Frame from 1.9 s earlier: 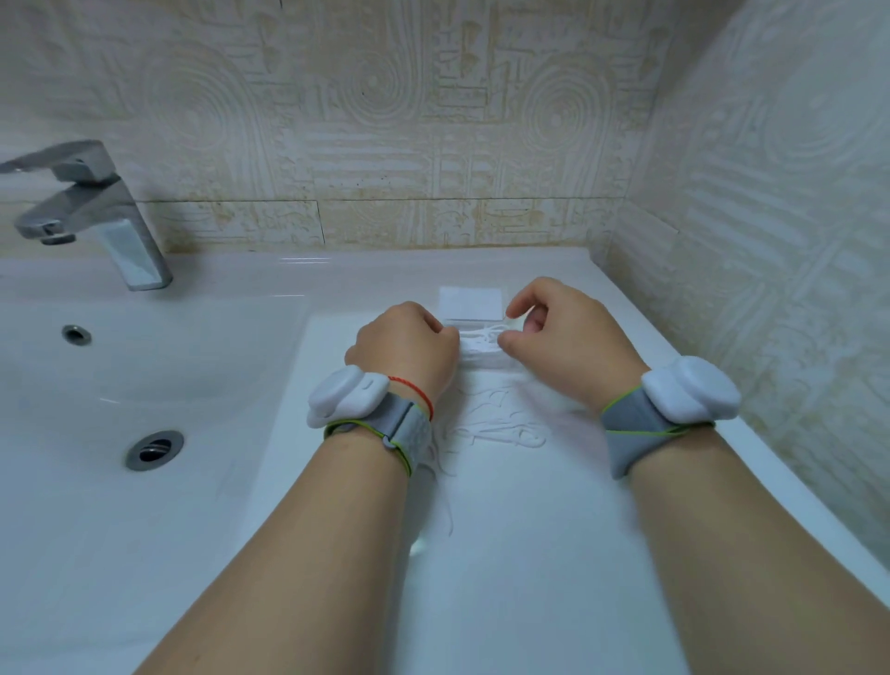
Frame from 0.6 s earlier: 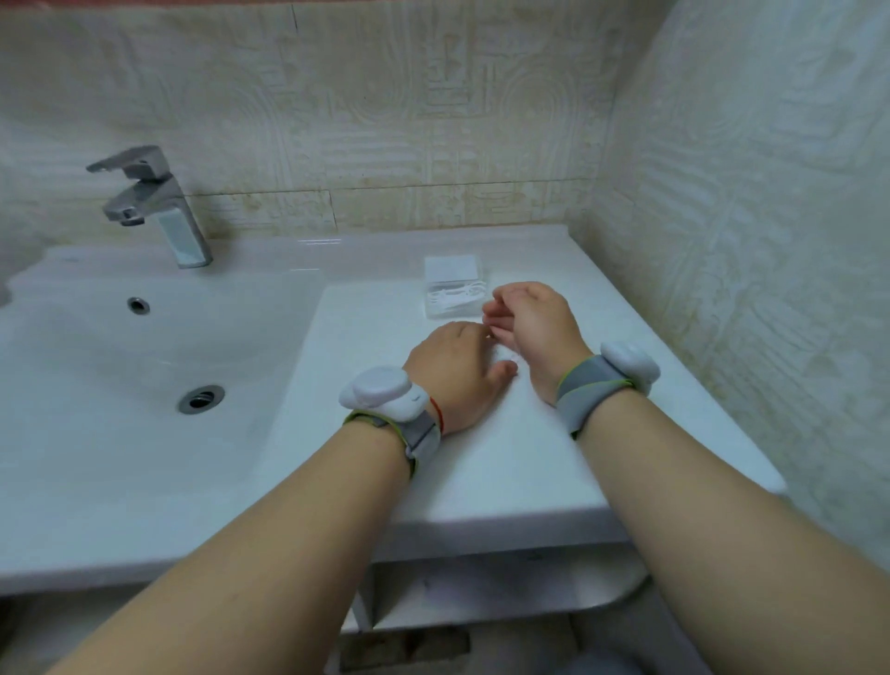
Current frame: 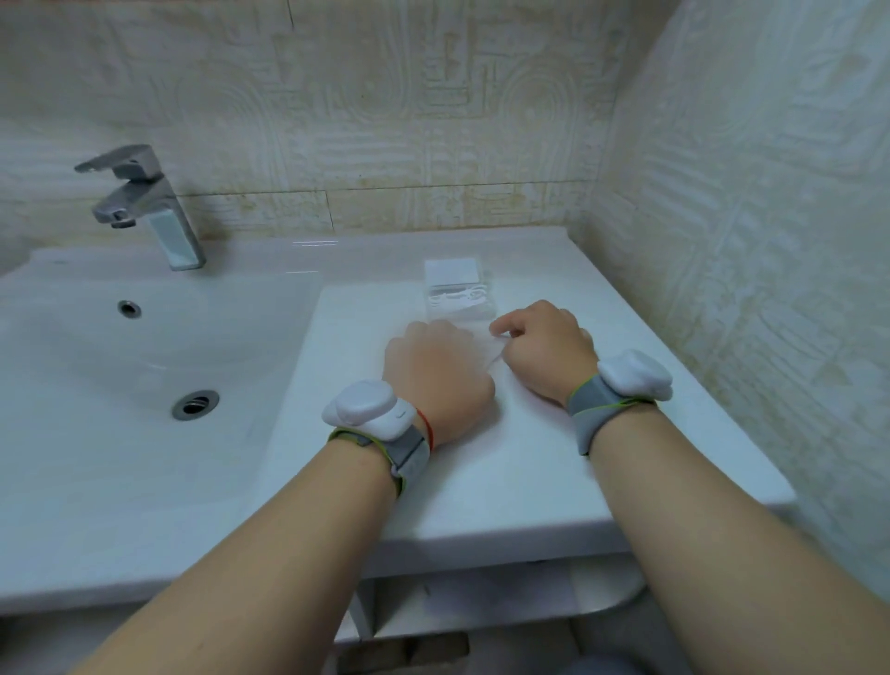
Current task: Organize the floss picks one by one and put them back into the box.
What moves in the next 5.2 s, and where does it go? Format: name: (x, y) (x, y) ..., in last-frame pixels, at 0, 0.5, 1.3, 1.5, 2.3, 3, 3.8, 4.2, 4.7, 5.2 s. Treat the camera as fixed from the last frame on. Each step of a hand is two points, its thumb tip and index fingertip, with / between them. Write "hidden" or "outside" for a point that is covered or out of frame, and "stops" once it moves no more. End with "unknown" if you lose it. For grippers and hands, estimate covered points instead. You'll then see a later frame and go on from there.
bunch of white floss picks: (495, 351) (471, 338) (480, 299) (477, 302) (479, 234) (471, 259) (473, 250) (469, 253) stops
left hand: (478, 370)/(470, 336) (449, 339)/(465, 320) (453, 314)/(460, 315) (455, 310)/(459, 314) (467, 242)/(479, 236) (460, 272)/(460, 254) (459, 266)/(476, 244) (454, 269)/(467, 259) (466, 266)/(477, 270) (466, 271)/(480, 272)
right hand: (514, 343)/(485, 324) (486, 334)/(476, 330) (524, 284)/(527, 269) (513, 285)/(518, 270) (475, 227)/(479, 213) (466, 254)/(468, 234) (464, 255)/(464, 245) (470, 248)/(458, 242) (472, 250)/(464, 236) (474, 243)/(467, 233)

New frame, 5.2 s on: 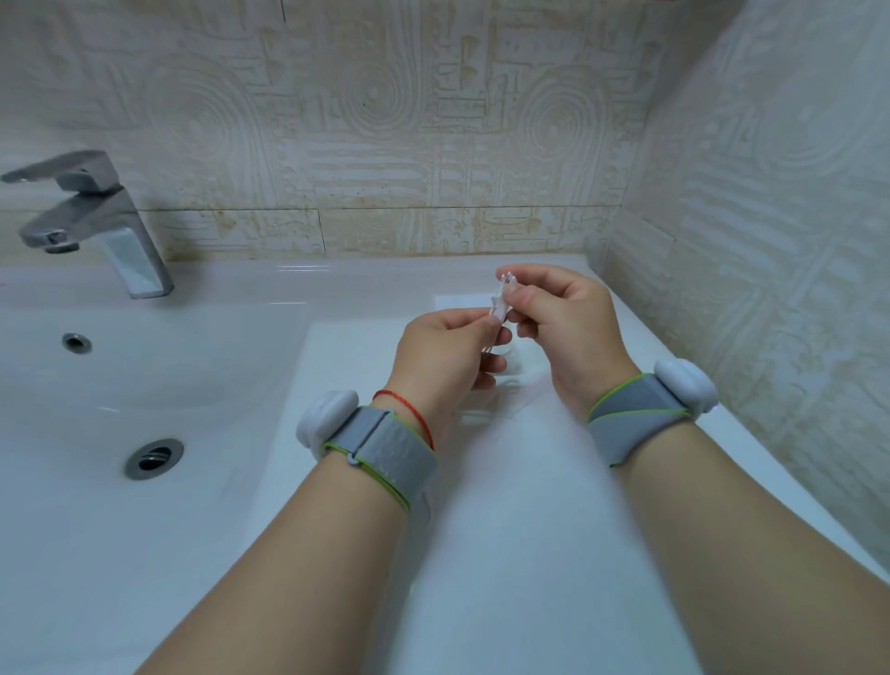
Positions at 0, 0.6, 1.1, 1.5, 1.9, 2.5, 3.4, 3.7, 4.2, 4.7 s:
bunch of white floss picks: (501, 303) (508, 298) (495, 312) (494, 318) (483, 320) (495, 310) (494, 302) (488, 304) (488, 319) (484, 308)
left hand: (493, 319)/(509, 319) (477, 313)/(478, 295) (476, 313)/(481, 312) (484, 298)/(494, 297) (461, 292)/(466, 262) (476, 310)/(492, 286) (480, 318)/(479, 284) (475, 312)/(483, 291) (469, 319)/(482, 293) (469, 317)/(479, 305)
right hand: (504, 284)/(496, 273) (528, 275)/(526, 264) (509, 288)/(500, 280) (495, 295)/(487, 285) (487, 301)/(476, 294) (495, 299)/(489, 291) (502, 291)/(496, 276) (497, 291)/(491, 271) (494, 303)/(497, 283) (491, 297)/(497, 279)

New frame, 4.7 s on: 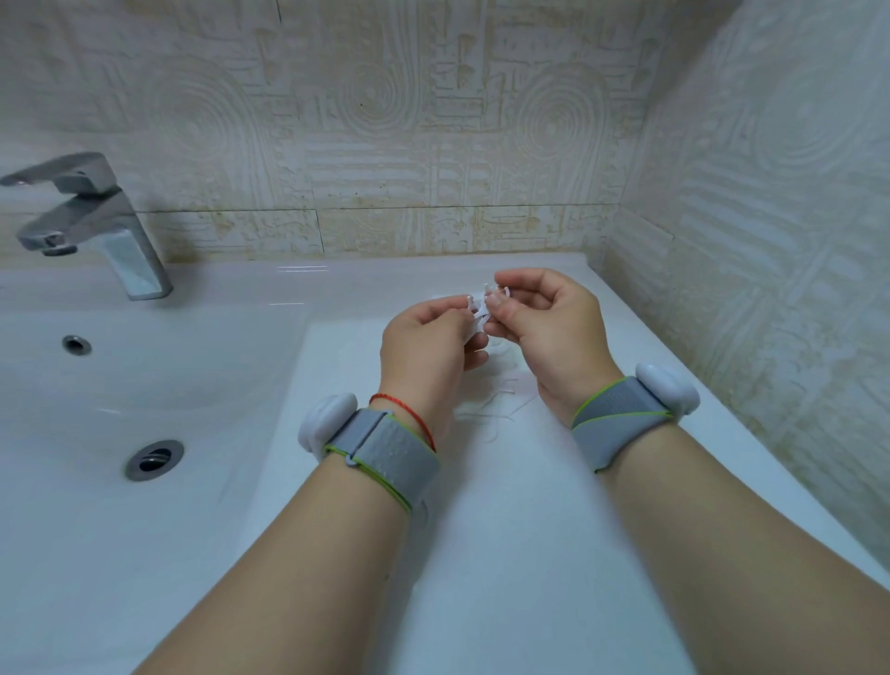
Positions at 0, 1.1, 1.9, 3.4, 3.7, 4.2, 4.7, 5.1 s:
bunch of white floss picks: (481, 308) (485, 302) (485, 288) (488, 309) (487, 306) (488, 307) (451, 279) (465, 280)
left hand: (467, 316)/(477, 305) (476, 310)/(500, 324) (491, 298)/(512, 318) (502, 312)/(514, 331) (498, 308)/(514, 328) (498, 314)/(513, 319) (466, 280)/(474, 275) (457, 292)/(449, 277)
right hand: (488, 296)/(494, 278) (494, 278)/(481, 273) (488, 273)/(470, 275) (488, 285)/(471, 291) (486, 283)/(471, 290) (489, 282)/(470, 289) (471, 298)/(477, 284) (479, 298)/(476, 303)

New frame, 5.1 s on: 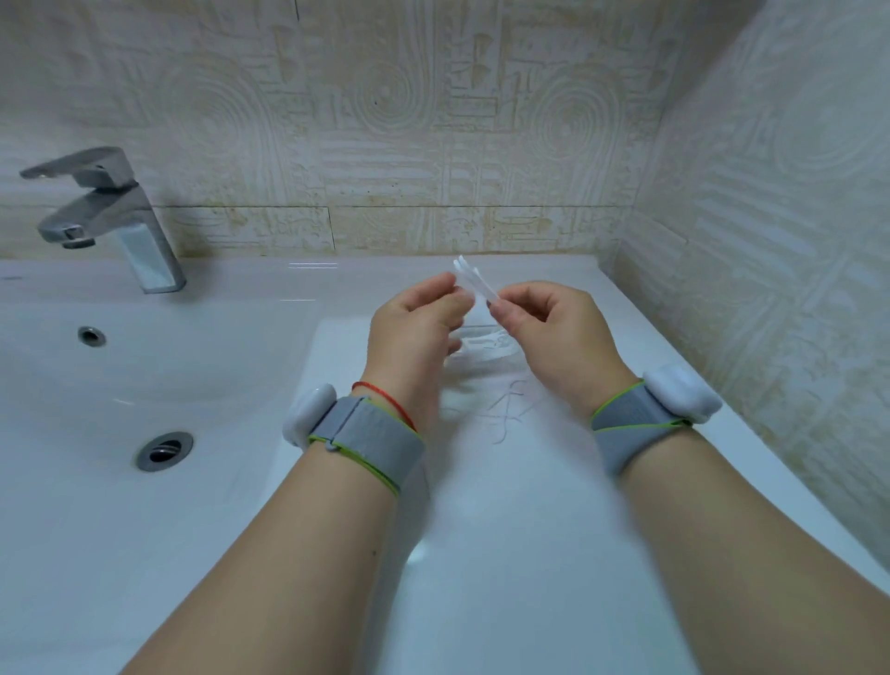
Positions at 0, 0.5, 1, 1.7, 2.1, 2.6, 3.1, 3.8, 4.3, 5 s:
bunch of white floss picks: (476, 281) (481, 343) (480, 347) (485, 345) (487, 349) hidden hidden hidden hidden hidden
bunch of white floss picks: (506, 406) (506, 406) (506, 406) (506, 406) (506, 406) (506, 406) (506, 406) (480, 433) (490, 418) (495, 295)
left hand: (468, 293)/(460, 277) (419, 317)/(423, 297) (444, 333)/(442, 324) (464, 321)/(441, 334) (441, 310)/(418, 317) (457, 424)/(422, 429) (454, 449)/(432, 387) (447, 434)/(453, 430) (457, 431)/(459, 434) (489, 322)/(504, 303)
right hand: (489, 299)/(486, 304) (497, 325)/(495, 318) (498, 327)/(494, 332) (501, 327)/(502, 333) (562, 318)/(563, 338) (506, 393)/(532, 380) (524, 429)/(508, 405) (503, 436)/(492, 429) (513, 422)/(502, 421) (513, 301)/(508, 299)

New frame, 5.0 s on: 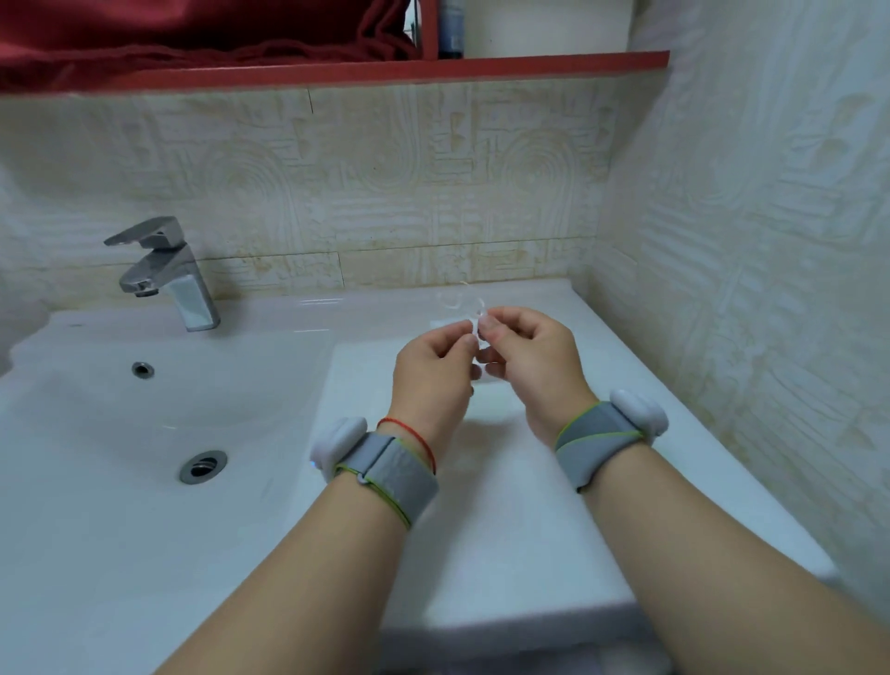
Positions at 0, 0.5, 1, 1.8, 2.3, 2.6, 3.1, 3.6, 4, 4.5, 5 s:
bunch of white floss picks: (473, 315) (461, 284) (447, 298) (479, 301) (482, 308) stops
left hand: (467, 334)/(477, 319) (470, 302)/(459, 294) (459, 308)/(463, 298) (469, 310)/(480, 306) (472, 315)/(492, 316) (475, 314)/(484, 309) (478, 318)/(493, 321) (481, 317)/(494, 319) (473, 314)/(482, 310) (473, 311)/(484, 312) (475, 319)/(495, 324)
right hand: (485, 318)/(481, 316) (486, 289)/(488, 291) (460, 317)/(455, 309) (488, 295)/(487, 279) (486, 293)/(480, 288) (494, 291)/(496, 293) (487, 299)/(482, 291) (486, 296)/(483, 287) (512, 290)/(502, 287) (493, 287)/(492, 292) (484, 298)/(482, 291)

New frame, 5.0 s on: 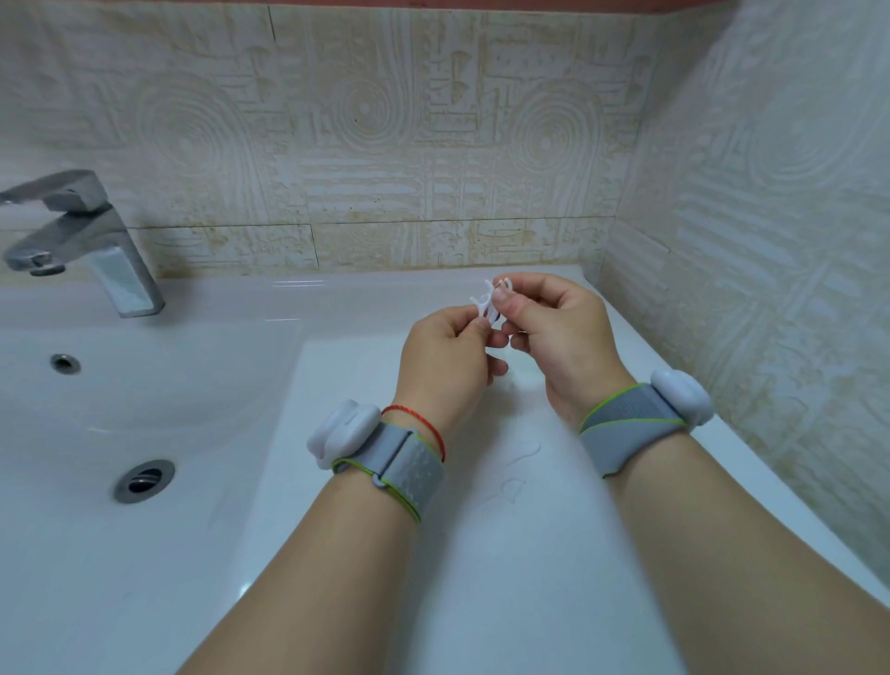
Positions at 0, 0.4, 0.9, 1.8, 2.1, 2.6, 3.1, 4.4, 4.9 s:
bunch of white floss picks: (491, 302) (488, 308) (493, 319) (511, 460) (507, 489) (439, 441) (473, 446) (458, 443) (464, 457)
white floss pick: (513, 458) (513, 458) (513, 458) (513, 458) (513, 458) (513, 458) (493, 462) hidden hidden
left hand: (481, 316)/(508, 324) (469, 333)/(485, 343) (472, 333)/(480, 332) (508, 439)/(541, 449) (511, 489)/(534, 558) (412, 460)/(434, 457) (444, 454)/(455, 460) (431, 456)/(436, 454) (438, 465)/(442, 471)
right hand: (493, 290)/(492, 281) (502, 297)/(482, 279) (498, 313)/(488, 297) (530, 397)/(521, 395) (513, 448)/(508, 430) (510, 492)/(504, 444) (505, 468)/(510, 474) (506, 461)/(491, 431) (497, 476)/(501, 486)

